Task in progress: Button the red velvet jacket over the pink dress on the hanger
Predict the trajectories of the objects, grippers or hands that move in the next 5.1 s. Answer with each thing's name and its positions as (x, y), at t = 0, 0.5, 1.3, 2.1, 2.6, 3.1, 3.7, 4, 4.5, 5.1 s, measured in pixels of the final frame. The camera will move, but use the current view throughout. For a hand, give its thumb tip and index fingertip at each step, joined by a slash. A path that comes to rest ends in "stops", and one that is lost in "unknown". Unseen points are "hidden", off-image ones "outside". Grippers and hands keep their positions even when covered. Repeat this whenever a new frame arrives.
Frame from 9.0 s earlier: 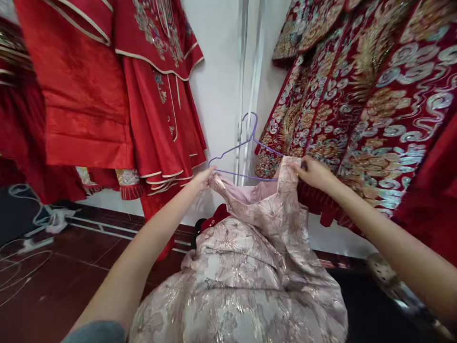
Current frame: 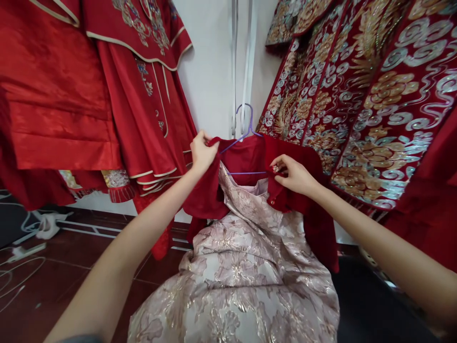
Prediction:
red velvet jacket: (266, 176) (261, 185) (260, 188) (260, 188) (259, 189) (261, 190) (269, 183) (264, 186) (263, 189) (262, 194)
left hand: (220, 144)/(215, 145) (248, 180)/(247, 172) (252, 179)/(252, 175) (256, 176)/(254, 175) (257, 174)/(258, 174) (258, 175)/(261, 173) (259, 174)/(272, 181) (284, 206)/(292, 202) unknown
right hand: (277, 177)/(271, 165) (262, 176)/(262, 173) (260, 173)/(254, 169) (259, 173)/(257, 169) (258, 174)/(260, 167) (258, 176)/(263, 161) (295, 198)/(305, 180) (292, 217)/(292, 199) (329, 215)/(326, 206) (325, 218)/(321, 211)

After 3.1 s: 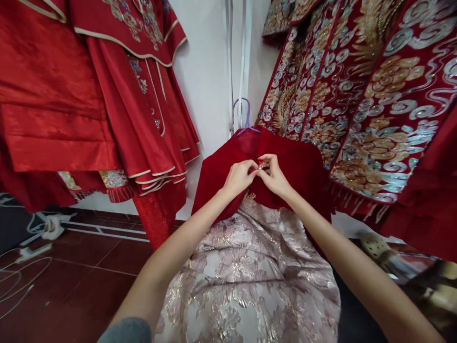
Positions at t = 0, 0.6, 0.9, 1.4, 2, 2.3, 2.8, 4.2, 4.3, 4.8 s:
red velvet jacket: (260, 188) (268, 180) (263, 183) (262, 187) (261, 192) (260, 192) (258, 191) stops
left hand: (257, 172)/(259, 170) (258, 172)/(271, 178) (283, 204)/(291, 199) unknown
right hand: (256, 173)/(261, 158) (294, 195)/(304, 177) (292, 215)/(291, 197) (329, 212)/(326, 203) (325, 215)/(321, 208) (311, 217)/(306, 211) (243, 204)/(242, 199) (236, 193)/(233, 191) stops

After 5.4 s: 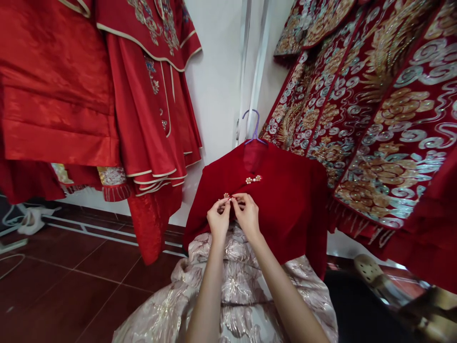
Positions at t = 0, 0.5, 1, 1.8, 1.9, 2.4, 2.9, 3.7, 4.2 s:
left hand: (229, 202)/(229, 199) (216, 205)/(218, 201) (226, 226)/(221, 216) (241, 240)/(240, 225) (241, 240)/(242, 226) (240, 234)/(237, 225) (237, 231)/(240, 229) (232, 223)/(233, 220) (241, 232)/(240, 228)
right hand: (235, 199)/(233, 197) (260, 214)/(256, 212) (252, 225)/(248, 221) (249, 229)/(251, 229) (250, 230)/(253, 229) (244, 227)/(245, 227) (244, 227)/(244, 226) (261, 215)/(259, 214) (260, 218)/(257, 217)

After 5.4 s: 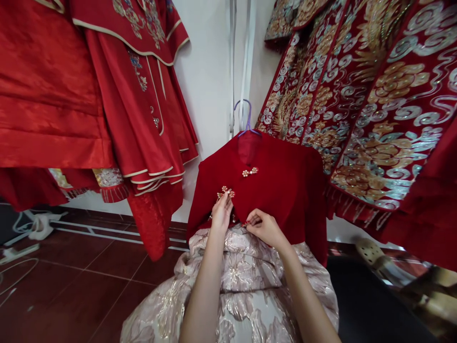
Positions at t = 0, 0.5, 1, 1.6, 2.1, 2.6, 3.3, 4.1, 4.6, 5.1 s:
red velvet jacket: (257, 193) (258, 193) (262, 193) (264, 194) (259, 196) (267, 189) (257, 161) (257, 163) (254, 161) (254, 165)
left hand: (228, 194)/(229, 191) (229, 190)/(233, 189) (252, 174)/(252, 171) (254, 174)/(253, 175) (241, 168)/(240, 166) (218, 176)/(204, 167) (198, 148)/(202, 143) (208, 167)/(210, 168) (215, 154)/(216, 151) (209, 158)/(209, 158)
right hand: (249, 226)/(249, 223) (250, 226)/(250, 223) (270, 228)/(270, 224) (272, 233)/(271, 228) (255, 179)/(259, 164) (275, 172)/(293, 157) (311, 152)/(307, 142) (305, 154)/(294, 153) (311, 140)/(309, 132) (312, 156)/(299, 159)

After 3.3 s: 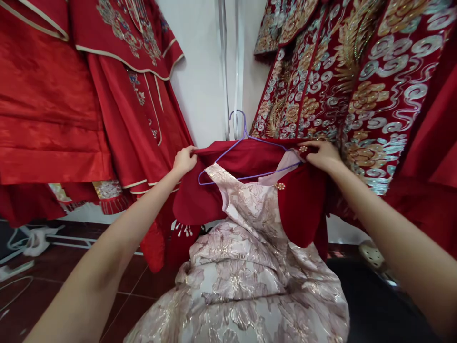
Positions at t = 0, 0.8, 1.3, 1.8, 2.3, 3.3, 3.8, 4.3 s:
pink brocade dress: (248, 267) (248, 267) (248, 267) (248, 267) (248, 267) (249, 260) (252, 265) (258, 270)
red velvet jacket: (253, 167) (253, 168) (251, 167) (251, 170) (248, 184) (212, 221) stops
left hand: (196, 157)/(199, 151) (207, 174)/(208, 175) (213, 162)/(213, 159) (207, 166)/(206, 166) (203, 186)/(206, 185) (210, 167)/(210, 170) (200, 188)/(207, 185) (232, 171)/(233, 182)
right hand: (304, 156)/(300, 147) (299, 158)/(289, 158) (303, 145)/(301, 138) (306, 160)/(293, 163) (305, 195)/(294, 195) (291, 158)/(289, 154) unknown

